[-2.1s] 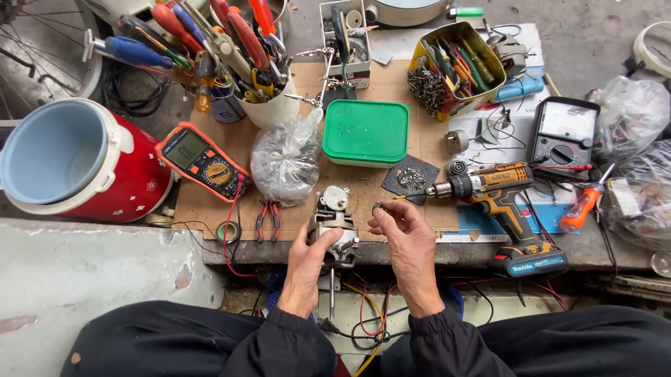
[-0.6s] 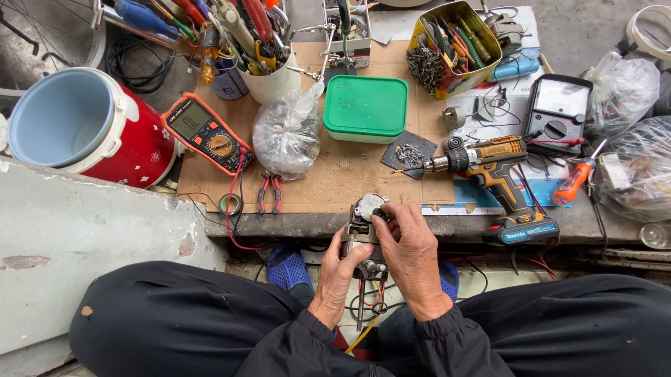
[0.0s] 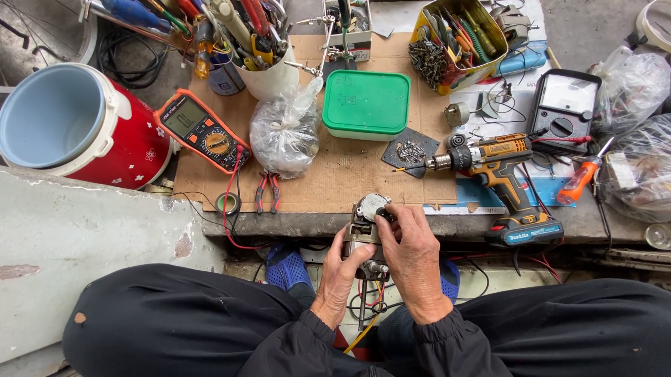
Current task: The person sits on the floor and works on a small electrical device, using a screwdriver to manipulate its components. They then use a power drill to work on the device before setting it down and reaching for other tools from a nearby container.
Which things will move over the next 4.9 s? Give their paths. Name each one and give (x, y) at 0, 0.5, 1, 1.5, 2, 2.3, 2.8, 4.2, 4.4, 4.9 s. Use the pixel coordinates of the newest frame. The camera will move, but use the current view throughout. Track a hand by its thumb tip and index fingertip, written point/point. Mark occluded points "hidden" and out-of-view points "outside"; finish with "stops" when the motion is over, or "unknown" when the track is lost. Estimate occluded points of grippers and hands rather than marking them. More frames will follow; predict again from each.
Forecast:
small metal electric motor with shaft and wires: (366, 237) (363, 237) (363, 235) (358, 233) (354, 234) (354, 234) (361, 236) (358, 234) (360, 226) (356, 203)
small black plastic knob: (383, 214) (384, 216) (382, 215) (383, 217) (386, 219) (411, 212) (400, 223) (395, 224) (393, 217) (381, 201)
left hand: (367, 250)/(362, 224) (370, 253)/(351, 219) (368, 250)/(355, 221) (369, 254)/(342, 216) (371, 254)/(337, 209) (366, 255)/(334, 210) (377, 259)/(341, 215) (372, 257)/(340, 218) (372, 243)/(346, 212) (373, 225)/(332, 176)
right hand: (379, 223)/(386, 208) (379, 223)/(387, 210) (380, 228)/(384, 208) (383, 227)/(383, 213) (386, 225)/(387, 212) (414, 222)/(411, 208) (408, 236)/(402, 219) (407, 228)/(397, 220) (403, 216)/(396, 213) (387, 196)/(384, 193)

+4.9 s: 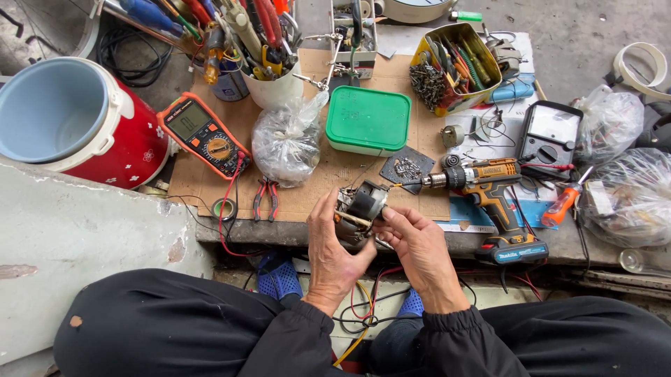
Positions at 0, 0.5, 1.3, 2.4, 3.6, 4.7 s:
small metal electric motor with shaft and wires: (358, 217) (333, 232) (321, 255) stops
small black plastic knob: (382, 216) (353, 234) (337, 248) (330, 239) stops
left hand: (373, 239)/(336, 189) (352, 252)/(325, 204) (351, 269)/(311, 235) (336, 265)/(317, 232) (336, 262)/(316, 227) (338, 260)/(315, 228)
right hand: (388, 211)/(384, 208) (364, 236)/(355, 228) (349, 244)/(339, 240) (341, 243)/(341, 236) stops

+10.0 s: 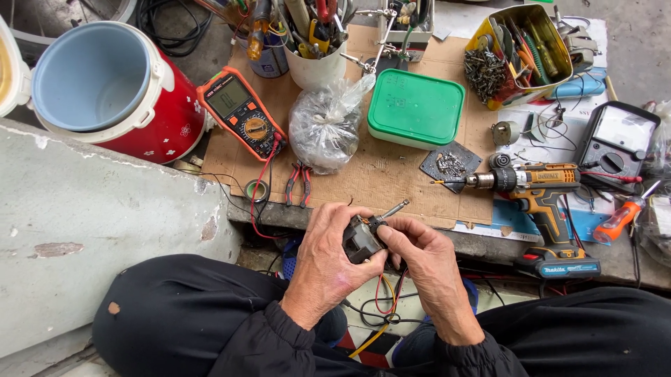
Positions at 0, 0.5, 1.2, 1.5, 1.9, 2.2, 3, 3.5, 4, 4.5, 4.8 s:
right hand: (386, 235)/(380, 230) (417, 229)/(412, 215) (393, 235)/(391, 225) (378, 239)/(379, 228) (376, 239)/(376, 230) (374, 236)/(375, 227) (368, 234)/(374, 227) (367, 233)/(376, 233) (365, 229)/(373, 231) (378, 220)/(370, 217) (376, 231)/(374, 216)

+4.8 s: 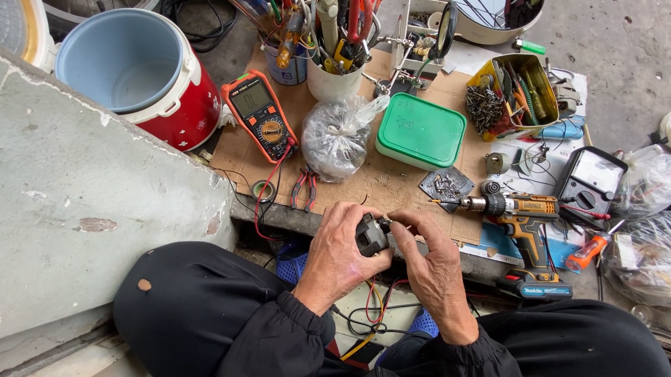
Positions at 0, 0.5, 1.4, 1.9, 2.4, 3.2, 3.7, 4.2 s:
yellow and black cordless drill: (528, 209) (528, 209) (528, 209) (528, 211) (531, 229) (642, 305) (602, 315) (605, 314)
right hand: (394, 233)/(391, 219) (386, 231)/(388, 221) (385, 231)/(388, 225) (540, 242)/(559, 230) (510, 263)/(516, 266) (603, 345)/(606, 277) (547, 351)/(550, 351) (544, 354)/(550, 367)

